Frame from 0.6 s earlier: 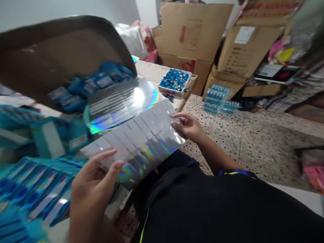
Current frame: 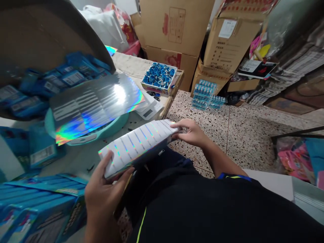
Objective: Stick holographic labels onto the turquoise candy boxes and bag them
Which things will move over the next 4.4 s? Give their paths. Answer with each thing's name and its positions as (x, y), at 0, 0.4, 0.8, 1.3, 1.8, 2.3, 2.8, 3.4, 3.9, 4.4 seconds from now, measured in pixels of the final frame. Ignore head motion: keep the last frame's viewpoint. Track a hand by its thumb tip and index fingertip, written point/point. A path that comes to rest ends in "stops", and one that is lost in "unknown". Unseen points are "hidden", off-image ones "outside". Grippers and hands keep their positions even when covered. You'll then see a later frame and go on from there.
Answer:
holographic label sheet: (139, 146) (138, 163) (135, 166) (148, 167) (146, 169) (146, 161) (141, 181) (145, 182) (118, 170) (63, 168)
left hand: (131, 168)/(110, 153) (123, 181)/(118, 176) (130, 176)/(125, 172) (133, 171)/(131, 181) (115, 177)/(116, 175) (128, 175)/(129, 176) (128, 182)/(131, 179) (131, 180)/(130, 173) (130, 213)/(124, 226) unknown
right hand: (171, 138)/(169, 129) (171, 150)/(169, 146) (143, 167)/(132, 166) (155, 165)/(151, 162) (176, 165)/(163, 154) (168, 145)/(164, 136) (147, 170)/(146, 176) (140, 167)/(136, 172) (115, 149)/(115, 151) unknown

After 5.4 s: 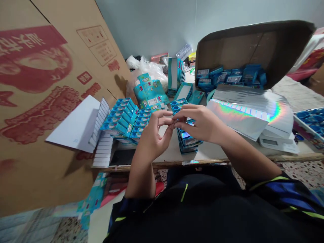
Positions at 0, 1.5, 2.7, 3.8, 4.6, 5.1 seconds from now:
holographic label sheet: (238, 118) (238, 118) (238, 118) (228, 112) (234, 108) (222, 130)
holographic label strip: (174, 121) (176, 117) (179, 116) (185, 118) stops
left hand: (176, 129)/(170, 114) (176, 113)/(176, 115) (175, 118)/(172, 114) (163, 135)/(160, 132) (155, 135)/(153, 132) (191, 119)/(192, 114)
right hand: (175, 123)/(171, 125) (178, 113)/(179, 115) (185, 111)/(184, 107) (226, 112)/(233, 103) (237, 105)/(233, 106) (216, 116)/(209, 121)

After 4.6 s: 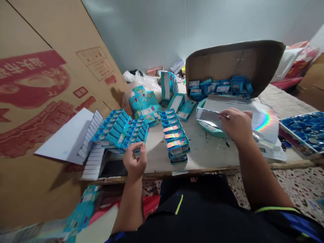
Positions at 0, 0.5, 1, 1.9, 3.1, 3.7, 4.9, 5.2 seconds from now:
holographic label sheet: (218, 119) (194, 143) (209, 107) (215, 116) (215, 116) (213, 113) (212, 100) (164, 130)
holographic label strip: hidden hidden (151, 135) (155, 123) (164, 124) (168, 122) stops
left hand: (142, 146)/(141, 143) (173, 131)/(173, 126) (155, 137)/(153, 138) (162, 124)/(159, 117) (164, 124)/(159, 121) (153, 135)/(151, 137) (129, 152)/(126, 150) (153, 136)/(142, 118)
right hand: (221, 115)/(218, 116) (191, 129)/(186, 133) (213, 102)/(215, 100) (160, 118)/(159, 118) (171, 120)/(169, 120) (212, 113)/(213, 106) (217, 105)/(219, 104) (177, 131)/(175, 131)

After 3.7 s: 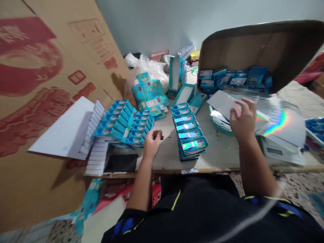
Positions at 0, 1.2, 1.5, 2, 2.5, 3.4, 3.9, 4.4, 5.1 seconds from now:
holographic label sheet: (232, 109) (233, 94) (189, 132) (208, 123) (233, 113) (242, 111) (242, 111) (242, 111) (234, 109)
holographic label strip: hidden hidden hidden hidden (168, 124) (174, 107) (173, 109) (177, 113) (180, 110)
left hand: (162, 131)/(159, 132) (135, 149)/(132, 146) (173, 138)/(162, 116) (187, 129)/(191, 126) (169, 124)/(163, 119) (179, 114)/(175, 102) (173, 108)/(169, 105) (175, 113)/(171, 107) (157, 116)/(154, 117)
right hand: (230, 109)/(231, 101) (240, 100)/(241, 99) (201, 133)/(196, 131) (218, 124)/(209, 120) (233, 108)/(237, 106) (176, 102)/(175, 104) (177, 100)/(177, 104) (183, 110)/(179, 107) (233, 110)/(240, 101)

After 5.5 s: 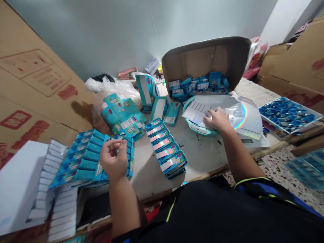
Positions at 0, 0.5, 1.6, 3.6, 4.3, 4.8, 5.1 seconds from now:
holographic label sheet: (209, 113) (208, 113) (217, 120) hidden hidden (208, 118) (222, 128)
holographic label strip: hidden hidden hidden hidden (133, 192) (138, 154) (138, 145)
left hand: (126, 142)/(120, 143) (128, 153)/(122, 154) (125, 157)/(121, 158) (99, 238)/(105, 211) (141, 209)/(143, 210) (141, 156)/(124, 146) (142, 147)/(129, 133)
right hand: (205, 117)/(207, 113) (195, 124)/(199, 109) (236, 124)/(241, 120) unknown

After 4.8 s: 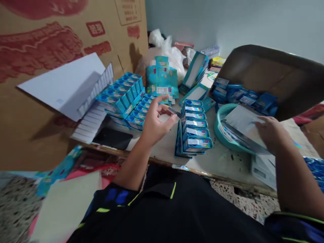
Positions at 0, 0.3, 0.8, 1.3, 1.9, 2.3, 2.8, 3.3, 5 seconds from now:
holographic label sheet: (246, 125) (254, 142) stops
row of turquoise candy boxes: (196, 125) (196, 125) (196, 125) (196, 125) (196, 125) (196, 125) (196, 125) (196, 125) (172, 123)
holographic label strip: (195, 124) (195, 124) (195, 124) (195, 124) (195, 124) (195, 124) (195, 124) (195, 124) (171, 123)
holographic label strip: (194, 115) (194, 115) (194, 115) (194, 115) (194, 115) (194, 115) (194, 115) (194, 115) (172, 118)
holographic label strip: (194, 109) (194, 109) (194, 109) (194, 109) (194, 109) (194, 109) (194, 109) (194, 109) (173, 112)
holographic label strip: (175, 112) (181, 105) (180, 107) (182, 100) (187, 95) (188, 96) (187, 94) (185, 99) (174, 108)
left hand: (175, 116)/(169, 97) (181, 109)/(183, 89) (187, 118)/(183, 82) (190, 104)/(183, 89) (187, 101)/(189, 86) (194, 103)/(189, 90) (181, 94)/(180, 92) (180, 98)/(180, 95) unknown
right hand: (254, 121)/(256, 120) (232, 109)/(224, 102) (180, 108)/(177, 105) (188, 97)/(188, 98) (190, 95)/(189, 92) (193, 94)/(191, 95) (196, 90)/(194, 93) (194, 97)/(194, 100) (182, 106)/(181, 102)

